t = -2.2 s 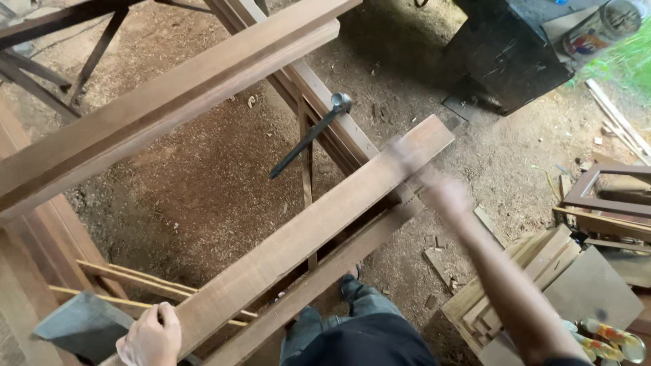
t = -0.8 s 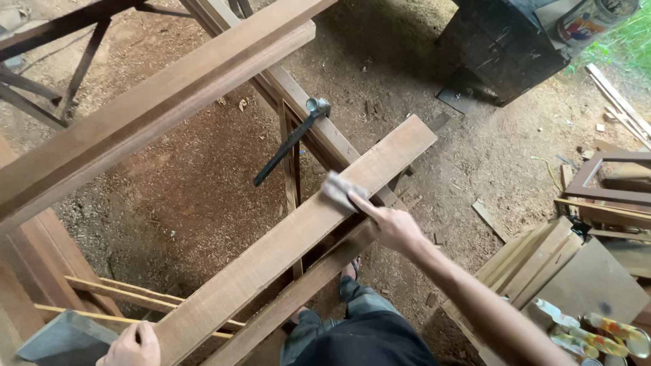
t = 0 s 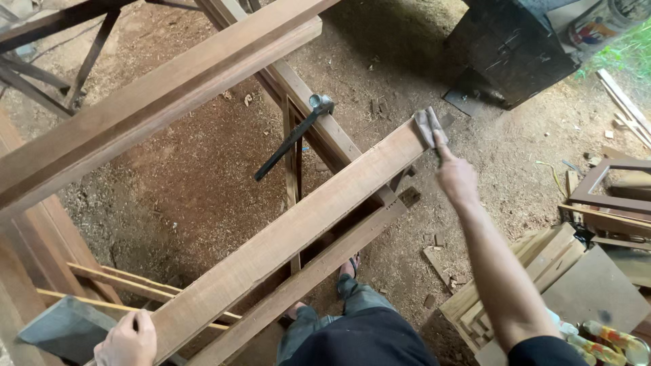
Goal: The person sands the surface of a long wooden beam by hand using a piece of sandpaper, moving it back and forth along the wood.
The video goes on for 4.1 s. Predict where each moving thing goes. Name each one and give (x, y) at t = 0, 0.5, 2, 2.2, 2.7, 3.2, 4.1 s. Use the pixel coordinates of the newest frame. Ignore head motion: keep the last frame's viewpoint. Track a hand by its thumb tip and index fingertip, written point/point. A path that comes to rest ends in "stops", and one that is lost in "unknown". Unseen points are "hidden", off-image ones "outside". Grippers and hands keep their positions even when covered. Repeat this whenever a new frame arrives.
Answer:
sandpaper-wrapped scraper with dark handle: (431, 130) (426, 129) (423, 125) (369, 161) (369, 159) (342, 178) (316, 185)
right hand: (427, 152)/(422, 132) (436, 155)/(433, 129) (432, 148)/(421, 122) (393, 189)/(380, 169) (395, 186)/(385, 158) (368, 200)/(368, 191) (363, 195)/(348, 181)

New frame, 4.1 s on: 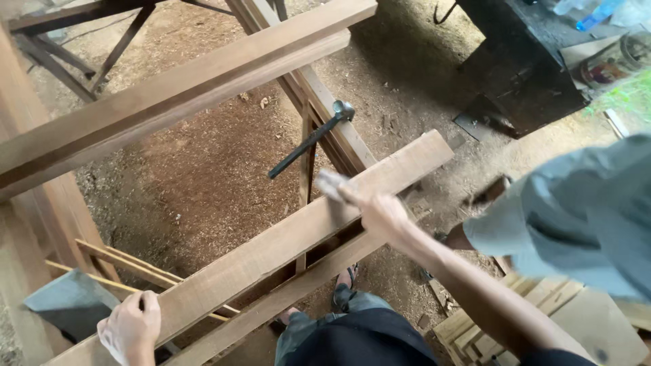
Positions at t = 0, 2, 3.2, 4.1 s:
sandpaper-wrapped scraper with dark handle: (336, 188) (365, 175) (411, 169) (319, 241)
right hand: (380, 202)/(366, 188) (393, 196)/(396, 202) (426, 187)/(425, 181) (362, 242)/(357, 226)

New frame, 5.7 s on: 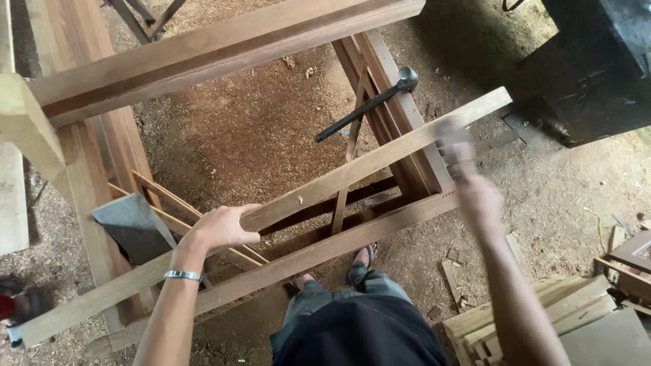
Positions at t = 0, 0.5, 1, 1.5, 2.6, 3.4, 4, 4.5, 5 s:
long light wooden plank: (275, 210) (266, 209) (276, 202) (275, 208) (262, 214) (253, 229) (250, 228) (260, 217) (258, 211)
sandpaper-wrapped scraper with dark handle: (455, 145) (399, 167) (398, 177) (368, 186) (344, 198) (311, 209) (347, 174) (429, 139) (422, 138)
left hand: (255, 239)/(259, 205) (254, 232)/(252, 200) (294, 219)/(296, 193) (312, 222)/(308, 196) (282, 225)/(262, 191) (282, 233)/(263, 198) (283, 234)/(260, 199) (251, 240)/(218, 208) (236, 234)/(214, 221)
right hand: (451, 167)/(459, 166) (402, 196)/(407, 167) (401, 207)/(405, 180) (373, 217)/(379, 190) (364, 230)/(358, 203) (364, 198)/(323, 205) (375, 196)/(351, 178) (436, 162)/(430, 150) (422, 168)/(424, 162)

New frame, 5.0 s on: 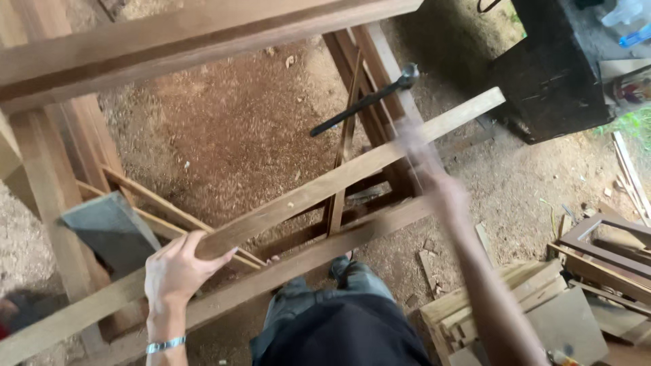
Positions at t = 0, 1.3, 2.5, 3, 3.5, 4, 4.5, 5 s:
long light wooden plank: (254, 223) (242, 250) (240, 247) (233, 246) (235, 247) (238, 242) (263, 240) (263, 240)
sandpaper-wrapped scraper with dark handle: (415, 145) (498, 133) (506, 133) (447, 155) (414, 161) (456, 162) (358, 200) (344, 233)
left hand: (232, 249)/(207, 236) (207, 286)/(215, 272) (207, 275)/(201, 255) (181, 283)/(212, 276) (181, 280)/(211, 273) (212, 268)/(188, 250) (268, 241)/(256, 225) (335, 231)/(336, 225)
right hand: (416, 175)/(416, 168) (477, 159)/(491, 135) (489, 156)/(487, 140) (480, 173)/(479, 167) (449, 180)/(446, 169) (477, 186)/(469, 196) (385, 218)/(385, 247) (370, 247)/(352, 287)

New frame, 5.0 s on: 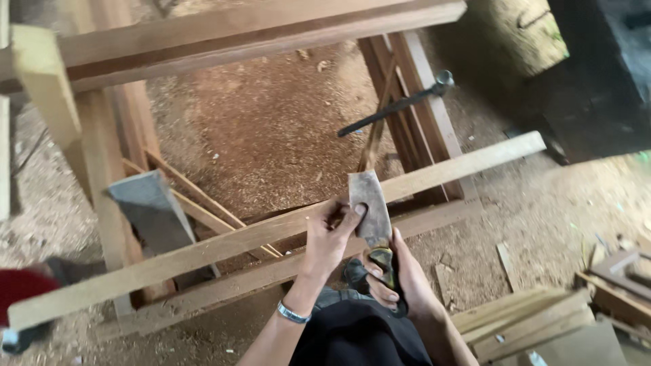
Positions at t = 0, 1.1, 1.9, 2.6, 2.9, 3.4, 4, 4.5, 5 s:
long light wooden plank: (285, 226) (285, 226) (285, 226) (312, 207) (317, 207) (322, 205) (324, 206) (319, 203) (319, 212)
sandpaper-wrapped scraper with dark handle: (371, 213) (374, 204) (355, 194) (377, 195) (291, 218) (341, 197) (370, 201) (271, 220) (127, 301)
left hand: (363, 211)/(364, 207) (362, 260)/(361, 217) (357, 248)/(360, 206) (363, 246)/(363, 200) (322, 245)/(303, 211) (337, 248)/(330, 196) (359, 247)/(356, 211) (300, 259)/(279, 224) (180, 306)/(182, 297)
right hand: (396, 229)/(375, 264) (375, 229)/(381, 212) (413, 145)/(419, 124) (392, 155)/(391, 154) (393, 155)/(396, 158) (397, 153)/(395, 152) (398, 152)/(397, 155) (398, 149)/(397, 151) (393, 153)/(389, 153)

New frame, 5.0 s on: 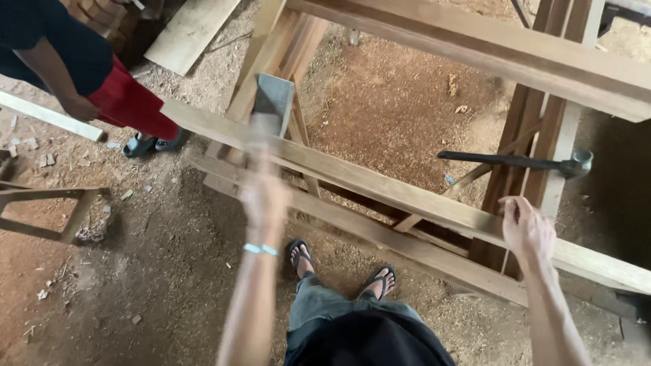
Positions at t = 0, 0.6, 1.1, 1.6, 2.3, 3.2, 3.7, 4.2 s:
long light wooden plank: (407, 197) (392, 188) (394, 188) (396, 179) (394, 186) stops
sandpaper-wrapped scraper with dark handle: (262, 139) (222, 119) (179, 106) (171, 92) (167, 97) (266, 129) (318, 163) (313, 148)
left hand: (283, 169)/(287, 166) (235, 165)/(229, 122) (193, 140)/(186, 113) (180, 132)/(169, 103) (195, 140)/(190, 109) (253, 153)/(259, 122) (291, 193)/(315, 170) (295, 189)/(300, 155)
right hand: (509, 199)/(503, 199) (448, 182)/(459, 212) (461, 185)/(469, 204) (476, 185)/(487, 209) (472, 190)/(483, 207) (472, 189)/(479, 211) (470, 187)/(479, 209) (467, 189)/(482, 206)

